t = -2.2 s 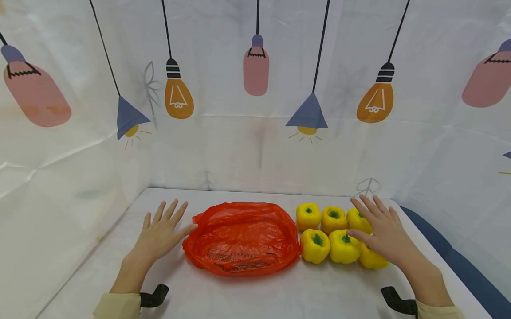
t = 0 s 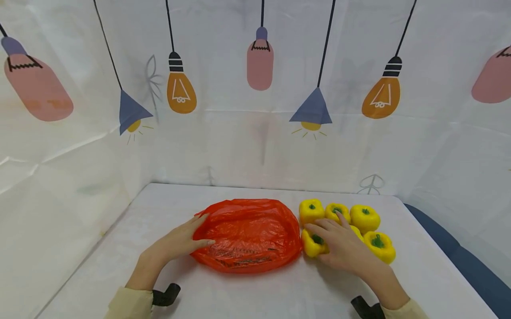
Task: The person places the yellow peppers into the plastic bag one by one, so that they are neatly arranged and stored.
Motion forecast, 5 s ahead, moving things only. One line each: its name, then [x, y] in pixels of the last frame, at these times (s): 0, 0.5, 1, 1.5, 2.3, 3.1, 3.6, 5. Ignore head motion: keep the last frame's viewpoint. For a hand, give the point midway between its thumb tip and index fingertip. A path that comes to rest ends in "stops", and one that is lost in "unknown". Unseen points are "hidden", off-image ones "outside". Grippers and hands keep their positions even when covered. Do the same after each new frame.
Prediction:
yellow bell pepper: [315, 243] [313, 230] [290, 220] [254, 221] [235, 221] stops
right hand: [313, 244] [312, 232] [289, 223] [252, 222] [230, 221] [238, 221] [254, 222] [321, 229]

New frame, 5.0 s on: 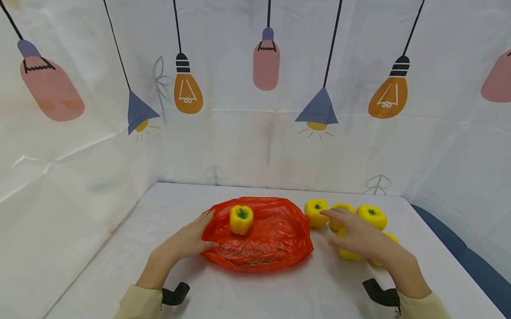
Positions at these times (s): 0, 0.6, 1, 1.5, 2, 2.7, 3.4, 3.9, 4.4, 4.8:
yellow bell pepper: [350, 245] [350, 244] [343, 237] [319, 223] [286, 221] [263, 221] stops
right hand: [327, 229] [349, 248] [341, 238] [321, 223] [285, 220] [260, 219] [270, 219] [289, 222] [315, 226] [339, 231]

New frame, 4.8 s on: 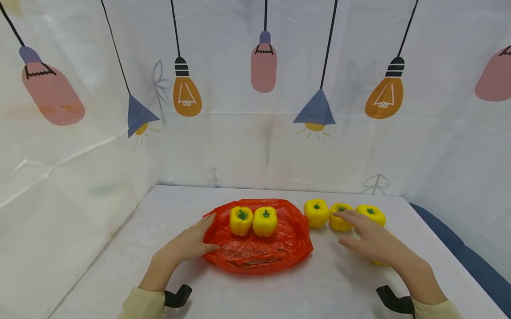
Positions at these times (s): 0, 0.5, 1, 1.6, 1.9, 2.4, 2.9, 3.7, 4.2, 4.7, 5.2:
yellow bell pepper: [379, 259] [379, 259] [377, 250] [344, 232] [324, 222] [291, 221] [286, 223] stops
right hand: [338, 230] [373, 243] [374, 250] [344, 232] [324, 222] [290, 221] [284, 224] [300, 212] [315, 213] [317, 209] [312, 205]

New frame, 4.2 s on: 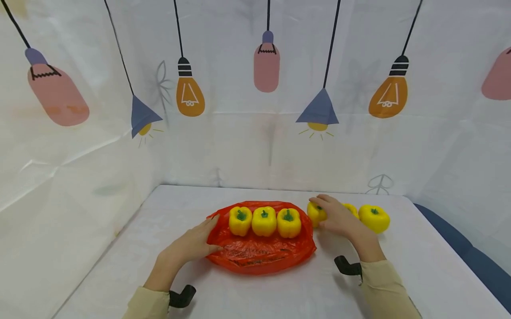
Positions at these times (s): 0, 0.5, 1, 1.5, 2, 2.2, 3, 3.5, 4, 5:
yellow bell pepper: [317, 213] [318, 210] [313, 205] [286, 219] [249, 239] [241, 242] [234, 242] stops
yellow bell pepper: [350, 211] [350, 211] [350, 211] [350, 211] [350, 211] [350, 211] [350, 211] [350, 211] [350, 211] [336, 221]
right hand: [318, 213] [320, 209] [315, 205] [284, 221] [246, 242] [238, 245] [232, 246] [254, 236] [305, 210] [333, 221]

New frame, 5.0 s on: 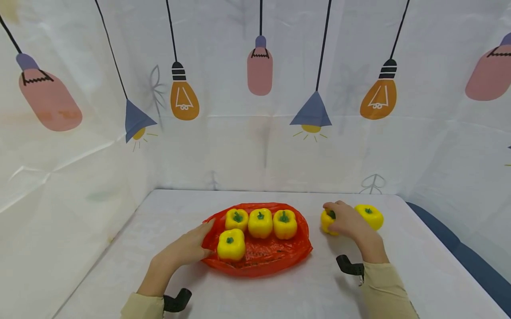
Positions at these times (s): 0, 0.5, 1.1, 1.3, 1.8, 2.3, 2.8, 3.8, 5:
yellow bell pepper: [331, 221] [321, 216] [296, 225] [282, 234] [261, 247] stops
yellow bell pepper: [370, 217] [370, 217] [370, 217] [370, 217] [370, 217] [370, 217] [370, 217] [370, 217] [340, 221]
right hand: [329, 221] [321, 214] [292, 225] [278, 234] [258, 249] [255, 254] [271, 240] [351, 213] [337, 222]

